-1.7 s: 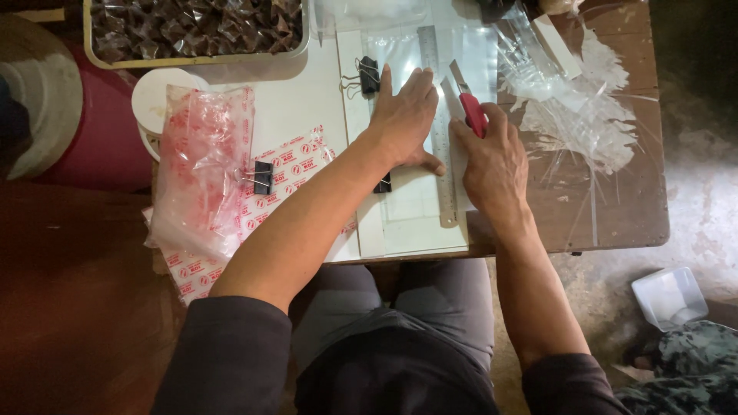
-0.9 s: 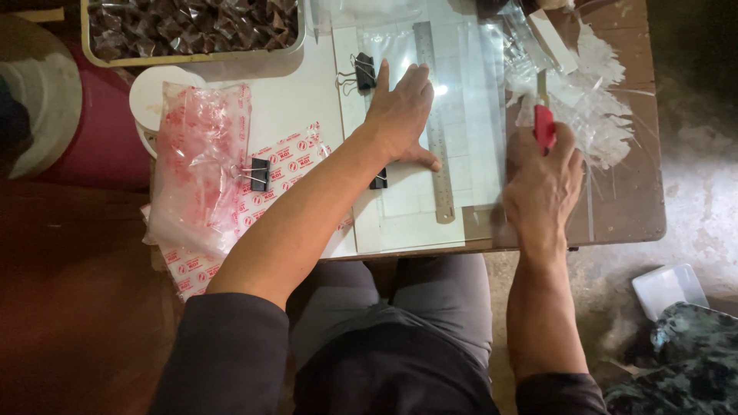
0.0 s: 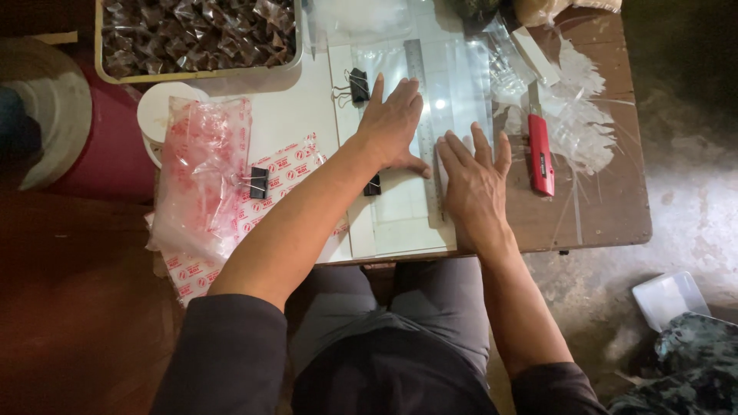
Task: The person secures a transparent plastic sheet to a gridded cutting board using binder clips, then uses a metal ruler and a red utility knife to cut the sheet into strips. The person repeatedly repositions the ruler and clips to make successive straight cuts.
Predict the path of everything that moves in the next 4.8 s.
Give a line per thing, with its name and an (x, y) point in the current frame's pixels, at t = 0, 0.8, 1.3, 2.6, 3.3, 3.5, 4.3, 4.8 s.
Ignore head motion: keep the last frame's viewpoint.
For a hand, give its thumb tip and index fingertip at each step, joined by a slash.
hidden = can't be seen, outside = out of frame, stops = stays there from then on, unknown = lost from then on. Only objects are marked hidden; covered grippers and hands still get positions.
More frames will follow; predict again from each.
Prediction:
metal ruler: (424, 133) (425, 134) (423, 134) (406, 141) (397, 132) stops
left hand: (430, 180)/(411, 106) (402, 165)/(390, 122) (390, 164)/(376, 131) (387, 163)/(375, 133) (389, 160)/(386, 116) (389, 159)/(383, 125) (392, 161)/(390, 124) (393, 162)/(390, 125)
right hand: (451, 166)/(442, 142) (438, 166)/(432, 150) (440, 167)/(431, 151) (416, 226)/(411, 206) (402, 225)/(402, 200) stops

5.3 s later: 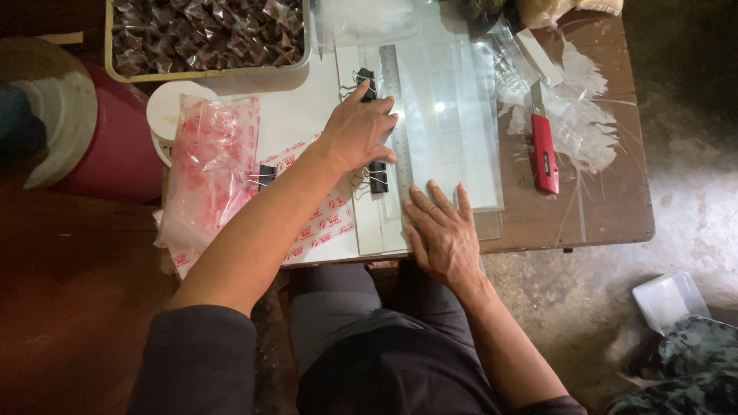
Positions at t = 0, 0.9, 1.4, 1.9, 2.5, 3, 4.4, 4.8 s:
left hand: (396, 161)/(394, 123) (394, 163)/(394, 122) (395, 163)/(394, 122) (395, 163)/(394, 120) (395, 163)/(392, 122) (396, 163)/(393, 122) (409, 169)/(389, 126) (403, 176)/(385, 131)
right hand: (405, 226)/(404, 203) (402, 227)/(417, 211) stops

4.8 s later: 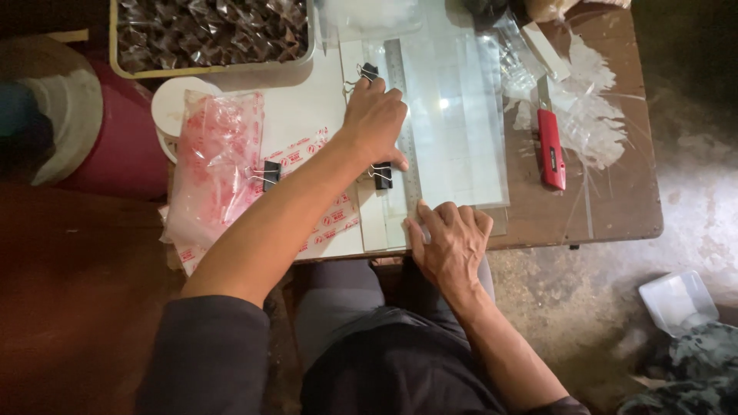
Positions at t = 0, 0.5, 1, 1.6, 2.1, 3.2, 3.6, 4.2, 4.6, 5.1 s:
red utility knife: (549, 136) (549, 136) (546, 129) (438, 101) (406, 71) (401, 90) (407, 142) (429, 244) (435, 225) (403, 66)
left hand: (408, 171)/(389, 126) (406, 170)/(391, 122) (403, 166)/(389, 124) (403, 168)/(388, 124) (406, 168)/(393, 110) (409, 176)/(398, 122) (412, 174)/(391, 121) (413, 173)/(386, 124) (412, 172)/(388, 122) (413, 171)/(394, 118)
right hand: (411, 219)/(419, 208) (404, 219)/(420, 209) (527, 156)/(556, 138) (444, 128)/(449, 92) (415, 96)/(412, 67) (406, 124)/(410, 77) (425, 168)/(418, 141) (447, 292)/(442, 250) (452, 257)/(446, 224) (411, 98)/(412, 64)

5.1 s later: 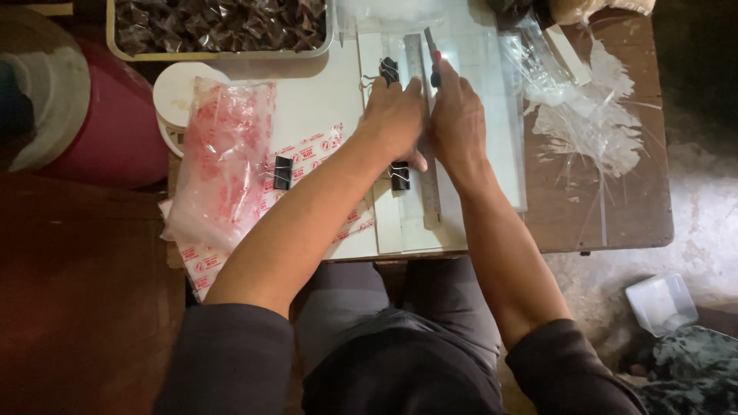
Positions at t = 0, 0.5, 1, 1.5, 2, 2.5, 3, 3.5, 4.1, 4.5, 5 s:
red utility knife: (436, 65) (430, 65) (432, 100) (455, 240) (546, 185) (572, 140) (579, 157) stops
metal ruler: (423, 131) (423, 131) (423, 131) (423, 132) (423, 134) (425, 136) (425, 136) (425, 136) (408, 134) (403, 140) (413, 171)
black binder clip: (389, 70) (389, 70) (389, 70) (389, 70) (389, 70) (389, 70) (390, 75) (393, 77) (360, 76) (340, 79) (332, 79)
black binder clip: (400, 176) (400, 176) (400, 176) (400, 176) (400, 176) (400, 176) (400, 176) (400, 176) (387, 182) (371, 180) (369, 182)
transparent plastic sheet: (415, 184) (415, 184) (415, 184) (415, 184) (415, 184) (415, 184) (413, 138) (412, 134) (390, 137) (367, 140) (365, 149)
left hand: (431, 173)/(411, 117) (428, 175)/(413, 116) (427, 175)/(417, 118) (428, 173)/(401, 132) (426, 173)/(404, 120) (424, 174)/(416, 104) (397, 74)/(381, 76) (387, 62)/(382, 77) (357, 63)/(355, 67) (333, 60)/(332, 65) (325, 71)/(324, 76)
right hand: (435, 98)/(439, 62) (432, 97)/(433, 60) (433, 123)/(431, 103) (473, 286)/(457, 237) (546, 215)/(546, 179) (558, 170)/(570, 140) (557, 176)/(562, 161) (404, 213)/(415, 175) (400, 237)/(417, 191) (391, 253)/(402, 211) (435, 275)/(421, 254)

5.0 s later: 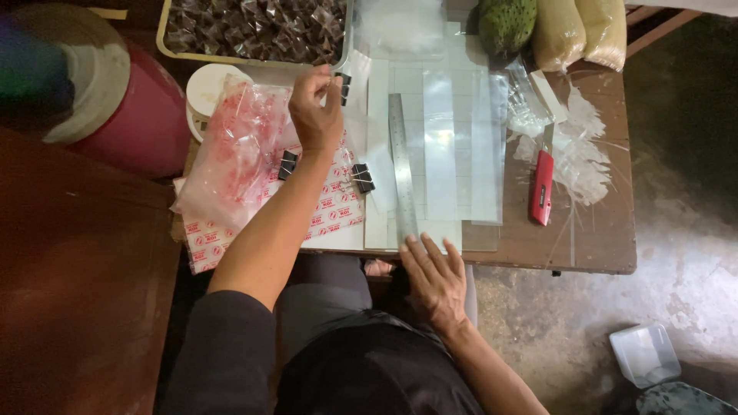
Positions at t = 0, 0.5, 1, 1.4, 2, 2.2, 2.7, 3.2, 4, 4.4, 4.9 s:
metal ruler: (402, 175) (416, 174) (408, 179) (417, 193) (416, 210) (412, 209) (500, 177) (585, 166) (575, 171) (572, 166) (568, 167)
black binder clip: (341, 89) (317, 106) stops
black binder clip: (362, 179) (362, 180) (359, 179) (340, 181) hidden hidden hidden (344, 183) stops
transparent plastic sheet: (357, 135) (356, 145) (363, 142) (352, 135) (369, 116) stops
left hand: (336, 80)/(334, 84) (319, 99)/(314, 101) (371, 191)/(359, 171) (346, 187)/(343, 175) (377, 145)/(387, 126) (378, 146)/(386, 129) (371, 145)/(382, 130) (398, 151)/(404, 134) (428, 100)/(437, 84) (428, 104)/(440, 100) (438, 126)/(457, 73)
right hand: (411, 267)/(400, 246) (442, 256)/(431, 244) (424, 272)/(417, 260) (439, 279)/(437, 281) (433, 297)/(441, 287) (429, 297)/(437, 298) (495, 267)/(507, 267) (555, 248)/(571, 249) (554, 237)/(573, 234) (549, 233)/(577, 227) (493, 199)/(532, 165)

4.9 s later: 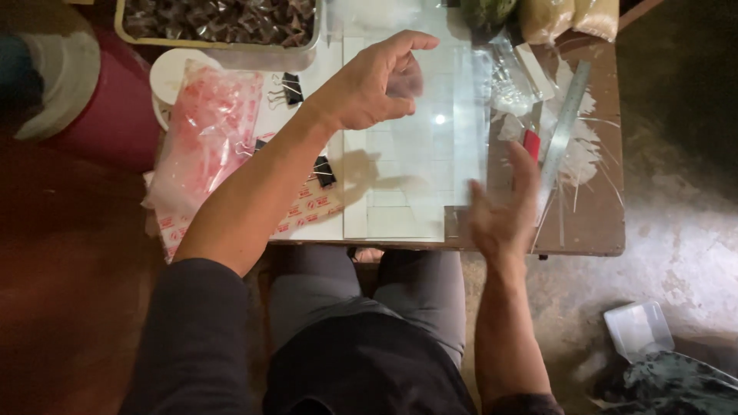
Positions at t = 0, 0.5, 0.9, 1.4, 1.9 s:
transparent plastic strip: (406, 124) (330, 108) (336, 115) hidden hidden
left hand: (413, 106)/(432, 46) (300, 75)/(321, 13) (288, 83)/(309, 44) (440, 150)/(445, 148) (427, 177)/(444, 163)
right hand: (475, 182)/(515, 145) (359, 186)/(368, 146) (423, 179)/(439, 159) (449, 189)/(478, 157) (453, 192)/(469, 158)

